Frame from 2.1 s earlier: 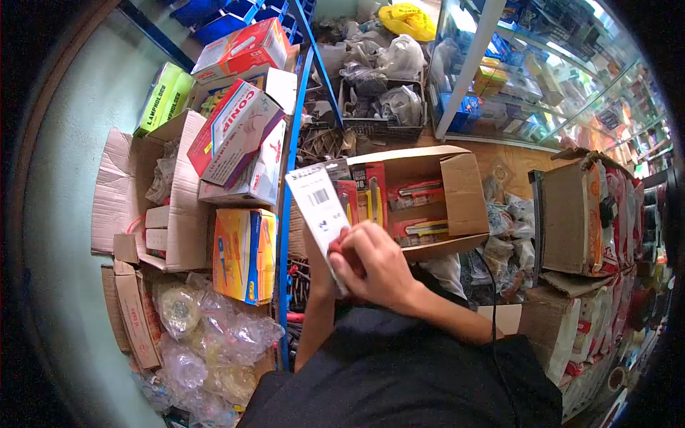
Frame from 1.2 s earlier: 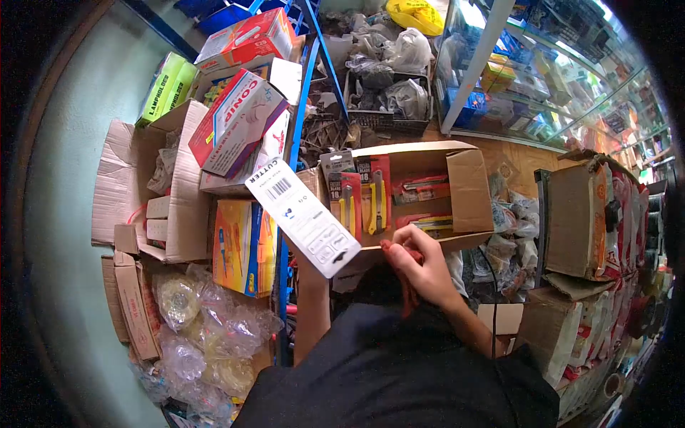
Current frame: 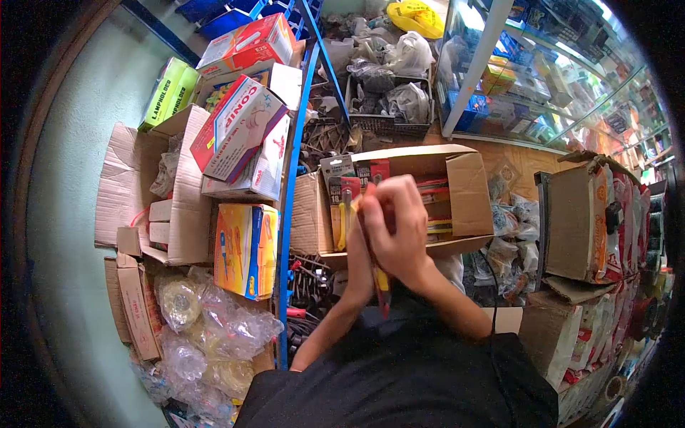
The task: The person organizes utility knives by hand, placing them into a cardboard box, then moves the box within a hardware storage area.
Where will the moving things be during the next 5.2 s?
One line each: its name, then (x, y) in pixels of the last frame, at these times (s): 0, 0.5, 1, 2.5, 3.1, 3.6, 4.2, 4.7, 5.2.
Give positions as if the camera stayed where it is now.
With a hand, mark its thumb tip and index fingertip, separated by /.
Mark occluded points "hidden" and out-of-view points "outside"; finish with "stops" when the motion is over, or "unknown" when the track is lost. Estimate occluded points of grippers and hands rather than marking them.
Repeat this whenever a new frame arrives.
yellow utility knife in blister pack: (371, 257) (368, 257) (367, 254) (353, 240) (341, 231) (347, 237) (334, 221) (328, 208) (352, 216)
rust-red wiping cloth: (382, 217) (372, 211) (383, 249) (375, 215) (368, 239) (371, 241) (380, 244) (396, 253) (372, 251)
left hand: (361, 215)/(375, 196) (351, 221)/(364, 206) (353, 223)/(349, 193) (323, 219)/(348, 201) (309, 211)/(339, 199) (311, 209)/(348, 196) (289, 200)/(332, 180) (275, 194)/(305, 168) (313, 192)/(358, 186)
right hand: (368, 201)/(378, 197) (356, 208)/(371, 200) (375, 213)/(378, 215) (365, 216)/(378, 205) (368, 251)/(360, 235) (377, 259)/(368, 241) (377, 248)/(377, 232) (390, 259)/(389, 247) (371, 272)/(364, 254)

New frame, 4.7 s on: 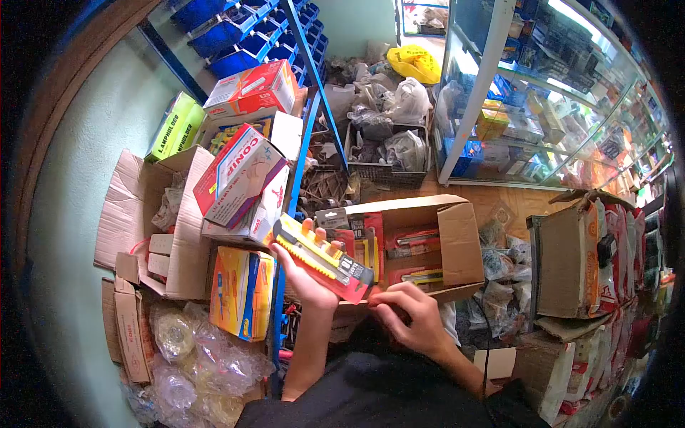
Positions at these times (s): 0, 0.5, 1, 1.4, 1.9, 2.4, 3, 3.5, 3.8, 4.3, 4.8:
yellow utility knife in blister pack: (321, 260) (344, 268) (321, 269) (348, 268) (318, 278) (342, 273) (348, 277) (311, 275) (319, 277) (319, 294) (313, 261)
rust-red wiping cloth: (384, 304) (361, 302) (372, 305) (358, 303) (334, 312) (362, 297) (374, 301) (357, 320) (391, 308) (384, 341) (404, 319)
left hand: (272, 244)/(301, 221) (307, 244)/(350, 240) (275, 253)/(305, 230) (317, 255)/(358, 242) (287, 261)/(332, 255) (317, 267)/(361, 260) (322, 276)/(354, 251) (278, 256)/(311, 237) (273, 255)/(306, 231) (285, 281)/(303, 258) (327, 265)/(307, 242)
right hand: (378, 310)/(378, 298) (360, 322)/(353, 305) (361, 316)/(371, 290) (350, 318)/(355, 296) (333, 331)/(335, 318) (353, 316)/(363, 293) (360, 304)/(360, 268) (356, 326)/(347, 302) (395, 294)/(389, 277) (361, 338)/(358, 321) (390, 318)/(386, 306)

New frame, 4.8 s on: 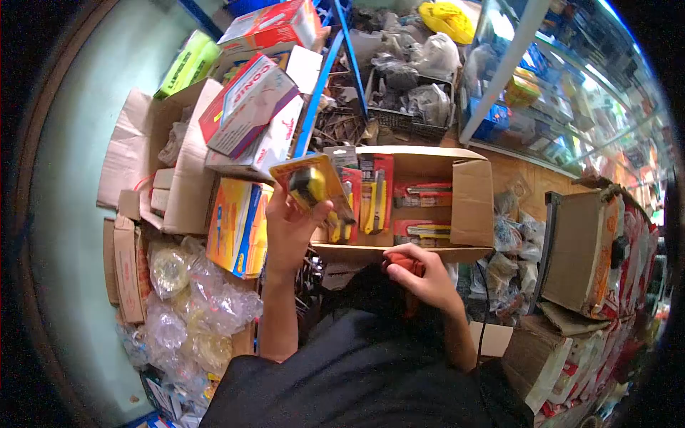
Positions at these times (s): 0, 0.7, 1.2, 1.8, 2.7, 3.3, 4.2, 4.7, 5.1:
yellow utility knife in blister pack: (316, 195) (364, 195) (370, 190) stops
red-orange utility knife in blister pack: (423, 195) (423, 195) (423, 195) (423, 195) (429, 192) (394, 223) (382, 247) (366, 251) (362, 224)
rust-red wiping cloth: (406, 272) (445, 247) (472, 241) (454, 234) (458, 237) (448, 234) (432, 231) (412, 216) (342, 256)
left hand: (329, 199)/(310, 173) (371, 230)/(370, 221) (419, 200)/(419, 196) (384, 223)/(388, 221) (432, 201)/(429, 186) (364, 226)/(395, 224) (344, 228)/(394, 245) (355, 227)/(383, 230) (351, 220)/(377, 218)
right hand: (391, 268)/(388, 255) (436, 231)/(436, 221) (470, 220)/(466, 215) (447, 217)/(447, 210) (452, 219)/(451, 213) (460, 205)/(457, 188) (410, 220)/(418, 203) (400, 207)/(411, 189) (335, 273)/(325, 242)

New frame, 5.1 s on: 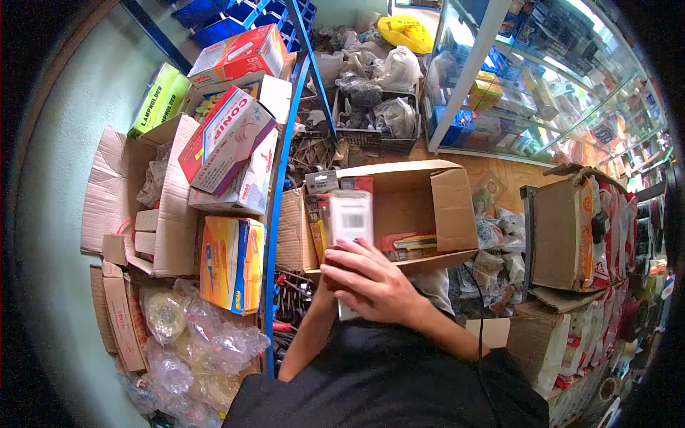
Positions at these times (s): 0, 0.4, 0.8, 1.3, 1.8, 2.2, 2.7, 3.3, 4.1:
red-orange utility knife in blister pack: (352, 246) (363, 249) (359, 252) (357, 252) (367, 267) (360, 271) (334, 256) (294, 238) (337, 250)
rust-red wiping cloth: (342, 280) (347, 258) (352, 251) (344, 275) (360, 239) (358, 280) (334, 279) (342, 282) (392, 306)
left hand: (341, 244)/(365, 238) (345, 241)/(367, 233) (333, 240)/(354, 229) (349, 246)/(367, 234) (351, 249)/(358, 228) (342, 248)/(362, 236) (326, 241)/(350, 230) (281, 231)/(307, 214) (325, 232)/(331, 226)
right hand: (337, 297)/(324, 269) (339, 269)/(343, 226) (346, 256)/(344, 223) (344, 288)/(330, 267) (351, 244)/(358, 210) (353, 279)/(335, 265) (334, 286)/(317, 267) (340, 297)/(332, 274) (376, 271)/(362, 271)

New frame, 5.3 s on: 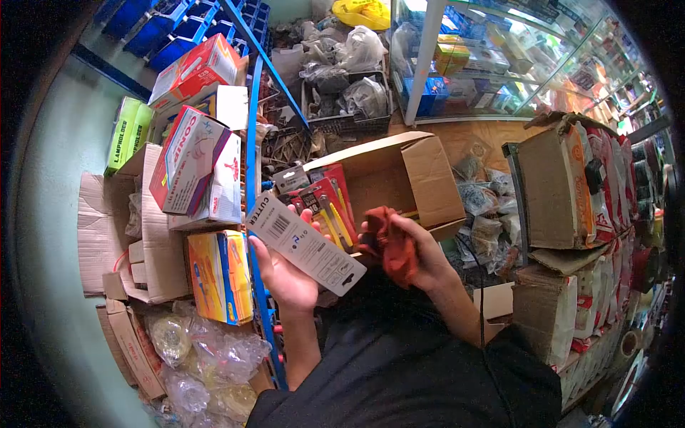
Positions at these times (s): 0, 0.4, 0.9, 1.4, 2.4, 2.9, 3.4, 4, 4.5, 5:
red-orange utility knife in blister pack: (305, 244) (307, 255) (319, 258) (311, 243) (305, 239) (307, 251) (336, 260) (344, 269) (341, 261) (328, 240)
rust-red wiping cloth: (391, 246) (397, 201) (398, 213) (328, 248) (362, 261) (303, 268) (324, 208) (344, 213) (343, 221) (343, 237)
left hand: (247, 239)/(289, 208) (262, 245)/(294, 221) (286, 235)/(316, 226) (285, 229)/(320, 216) (276, 218)/(292, 212) (301, 229)/(319, 227) (316, 227)/(339, 222) (327, 234)/(353, 230) (332, 234)/(344, 216) (305, 205)/(313, 188)
right hand: (395, 214)/(375, 215) (407, 192)/(411, 187) (417, 196)/(413, 195) (333, 285)/(318, 257) (343, 271)/(340, 241) (309, 296)/(297, 284) (321, 219)/(327, 205) (343, 241)/(339, 219) (345, 220)/(343, 205) (334, 238)/(332, 202)

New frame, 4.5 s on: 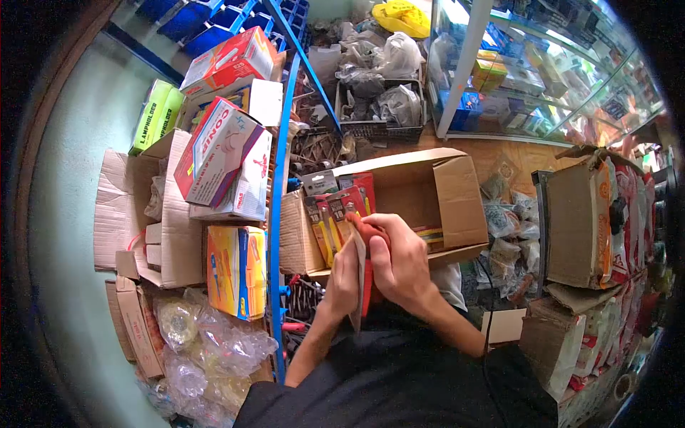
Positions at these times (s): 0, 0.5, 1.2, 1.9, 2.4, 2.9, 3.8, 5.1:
red-orange utility knife in blister pack: (361, 273) (351, 251) (325, 233) (318, 232) (310, 231) (301, 232) (297, 233) (327, 232)
rust-red wiping cloth: (369, 235) (367, 250) (339, 255) (328, 242) (319, 243) (334, 252) (383, 283) (329, 200)
left hand: (356, 246)/(369, 228) (333, 213)/(342, 196) (293, 221)/(324, 196) (283, 224)/(312, 191) (272, 222)/(309, 188) (254, 220)/(296, 207) (235, 219)/(259, 181) (329, 251)/(296, 225)
right hand: (372, 236)/(371, 219) (358, 251)/(360, 214) (337, 284)/(328, 240) (332, 271)/(315, 223) (333, 274)/(305, 236) (353, 290)/(318, 261) (403, 296)/(367, 281) (313, 213)/(324, 205)

